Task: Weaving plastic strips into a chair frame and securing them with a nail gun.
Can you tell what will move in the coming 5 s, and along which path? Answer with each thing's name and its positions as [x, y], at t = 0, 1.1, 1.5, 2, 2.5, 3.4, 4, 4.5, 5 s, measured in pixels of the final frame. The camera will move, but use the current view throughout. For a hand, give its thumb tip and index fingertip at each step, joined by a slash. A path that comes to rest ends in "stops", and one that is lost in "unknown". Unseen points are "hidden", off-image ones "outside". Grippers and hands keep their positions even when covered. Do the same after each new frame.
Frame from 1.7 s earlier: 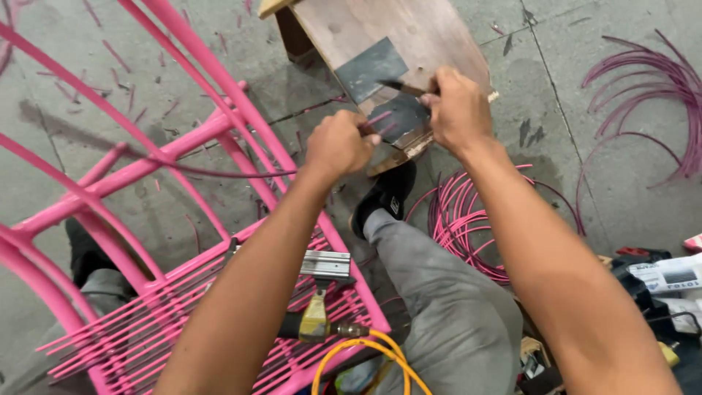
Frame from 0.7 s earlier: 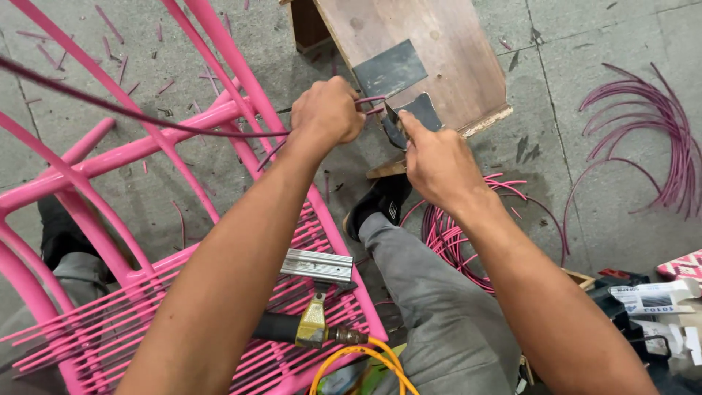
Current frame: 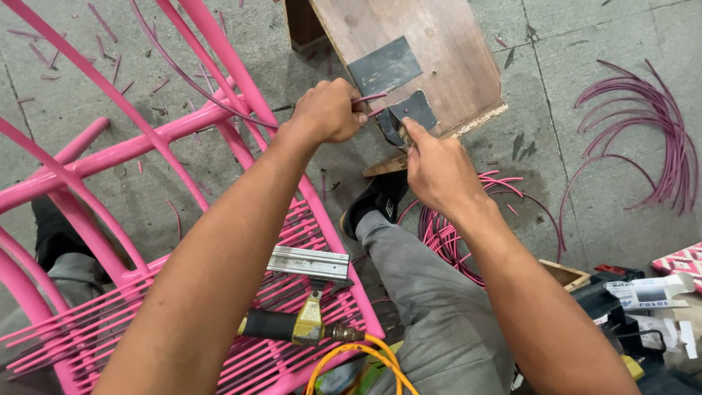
wooden-handled knife: [400, 129] [402, 131] [400, 131] [395, 130] [389, 133] [382, 132] [370, 130] stops
long purple plastic strip: [203, 93] [214, 189] [214, 199] [180, 126] [175, 132] [198, 150] [208, 164] [215, 166] [226, 175]
short purple plastic strip: [356, 101] [357, 85] [356, 87] stops
left hand: [362, 119]/[359, 112] [355, 109]/[342, 96] [360, 117]/[348, 106] [355, 116]/[344, 106] [351, 118]/[344, 104] [354, 119]/[343, 103] [345, 124]/[341, 106] stops
right hand: [414, 150]/[406, 118] [413, 149]/[405, 118] [412, 151]/[405, 118] [410, 146]/[398, 115] [407, 149]/[395, 119] [404, 150]/[392, 119] [395, 150]/[384, 123] [392, 143]/[383, 128] [391, 143]/[385, 133]

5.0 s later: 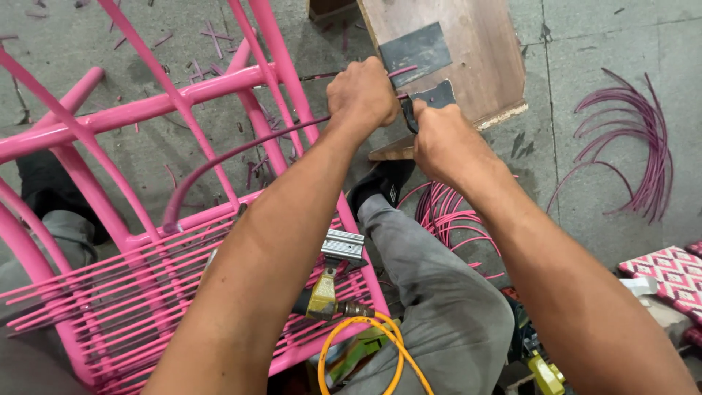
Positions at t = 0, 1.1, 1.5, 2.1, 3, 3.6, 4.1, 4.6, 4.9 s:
wooden-handled knife: [411, 113] [480, 135] stops
long purple plastic strip: [247, 146] [177, 262] [93, 361] outside outside outside outside [104, 385] [116, 386]
short purple plastic strip: [395, 74] [286, 178] [260, 316] hidden hidden hidden outside outside outside
left hand: [382, 108]/[374, 85] [331, 206]/[324, 215] [298, 352]/[293, 332] outside outside outside outside outside outside
right hand: [429, 131]/[422, 119] [386, 202]/[373, 175] [342, 308]/[339, 275] outside outside outside outside [322, 389]/[328, 380] outside/[328, 390]

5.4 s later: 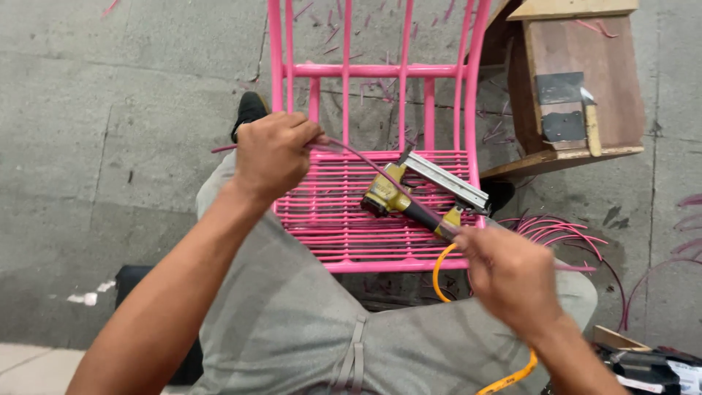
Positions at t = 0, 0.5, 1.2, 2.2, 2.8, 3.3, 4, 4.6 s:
long purple plastic strip: [395, 183] [423, 220] [386, 197] [356, 203] [300, 219] [307, 265] [329, 280] [264, 311]
short purple plastic strip: [318, 146] [383, 226] [361, 211] [335, 219] [406, 211] [409, 213] [407, 213] [400, 208]
left hand: [313, 134]/[312, 136] [374, 216]/[404, 203] [353, 206]/[363, 203] [331, 217]/[344, 211] [419, 216]/[418, 213] [432, 221]/[421, 230] [427, 213]/[425, 222] [420, 212]/[413, 222]
right hand: [458, 243]/[462, 237] [456, 232]/[459, 225] [477, 212]/[488, 211] [480, 206]/[487, 205] [458, 216]/[455, 206] [471, 199]/[463, 186] [449, 183]/[457, 174] [437, 202]/[448, 191]

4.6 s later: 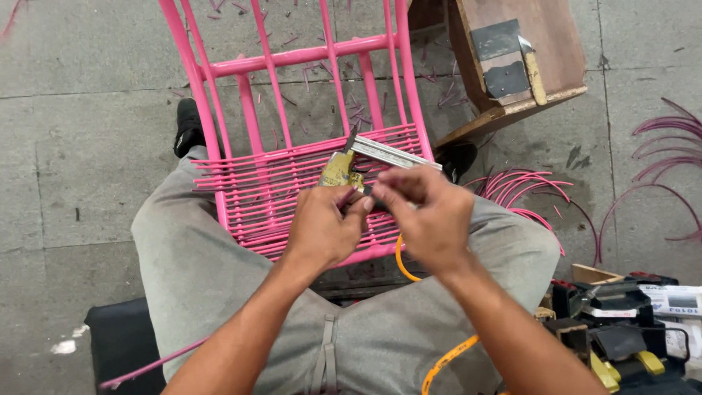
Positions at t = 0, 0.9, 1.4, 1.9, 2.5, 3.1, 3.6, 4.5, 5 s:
yellow pneumatic nail gun: [358, 174] [358, 174] [358, 174] [358, 174] [358, 174] [358, 174] [358, 174] [358, 174] [371, 184]
long purple plastic strip: [219, 335] [306, 255] [244, 217] [230, 232] [366, 176] [380, 166] [353, 190] [280, 172] [276, 97]
short purple plastic strip: [349, 200] [315, 155] [357, 161] [368, 169] hidden hidden [364, 107] [340, 128] [331, 137]
left hand: [369, 200]/[365, 211] [342, 175]/[346, 145] [356, 165]/[357, 157] [357, 176]/[358, 171] [354, 198]/[353, 189] [369, 180]/[377, 159] [377, 165]/[385, 160] [375, 164]/[376, 161] [396, 132]/[392, 129]
right hand: [381, 187]/[392, 173] [389, 176]/[386, 177] [391, 172]/[387, 173] [392, 170]/[389, 169] [388, 170]/[381, 171] [394, 165]/[397, 158] [403, 150]/[413, 139] [387, 155]/[401, 137] [361, 195]/[365, 180]

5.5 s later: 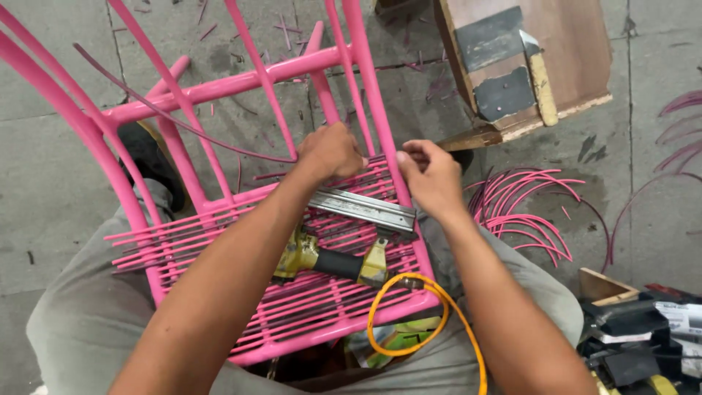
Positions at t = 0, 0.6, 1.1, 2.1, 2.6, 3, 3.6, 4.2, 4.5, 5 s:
yellow pneumatic nail gun: [335, 246] [335, 246] [335, 246] [337, 237] [407, 288] [438, 186] [413, 171] [409, 171] [408, 170] [400, 173]
long purple plastic strip: [203, 135] [200, 139] [193, 184] [184, 159] [185, 157] [189, 162] [202, 164] stops
left hand: [365, 162]/[358, 153] [365, 162]/[358, 154] [365, 159]/[349, 145] [356, 152]/[345, 146] [354, 153]/[345, 145] [352, 152]/[346, 143] [355, 153]/[349, 141] stops
right hand: [400, 154]/[406, 145] [390, 146]/[393, 145] [394, 143]/[396, 141] [311, 284]/[302, 220] [427, 324]/[395, 261] [454, 158]/[429, 217] [415, 138]/[407, 201] [407, 139]/[400, 191] [405, 138]/[402, 196] [390, 146]/[396, 204]

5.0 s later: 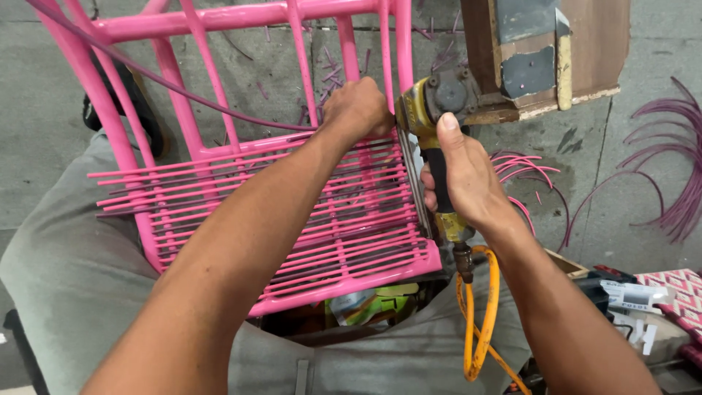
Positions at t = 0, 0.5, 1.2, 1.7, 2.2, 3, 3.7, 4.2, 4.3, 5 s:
yellow pneumatic nail gun: [437, 150] [481, 161] [511, 183] [488, 176] [481, 171] [455, 151] stops
long purple plastic strip: [208, 105] [200, 92] [218, 120] [222, 113] [228, 89] [228, 96] stops
left hand: [383, 122]/[370, 107] [376, 120]/[370, 108] [321, 137]/[312, 125] [341, 138]/[335, 129] [385, 124]/[388, 119] [374, 129]/[373, 112] stops
right hand: [451, 117]/[431, 181] [535, 126]/[474, 173] [587, 165]/[504, 179] [543, 157]/[478, 203] [534, 148]/[473, 193] [490, 118]/[449, 182] stops

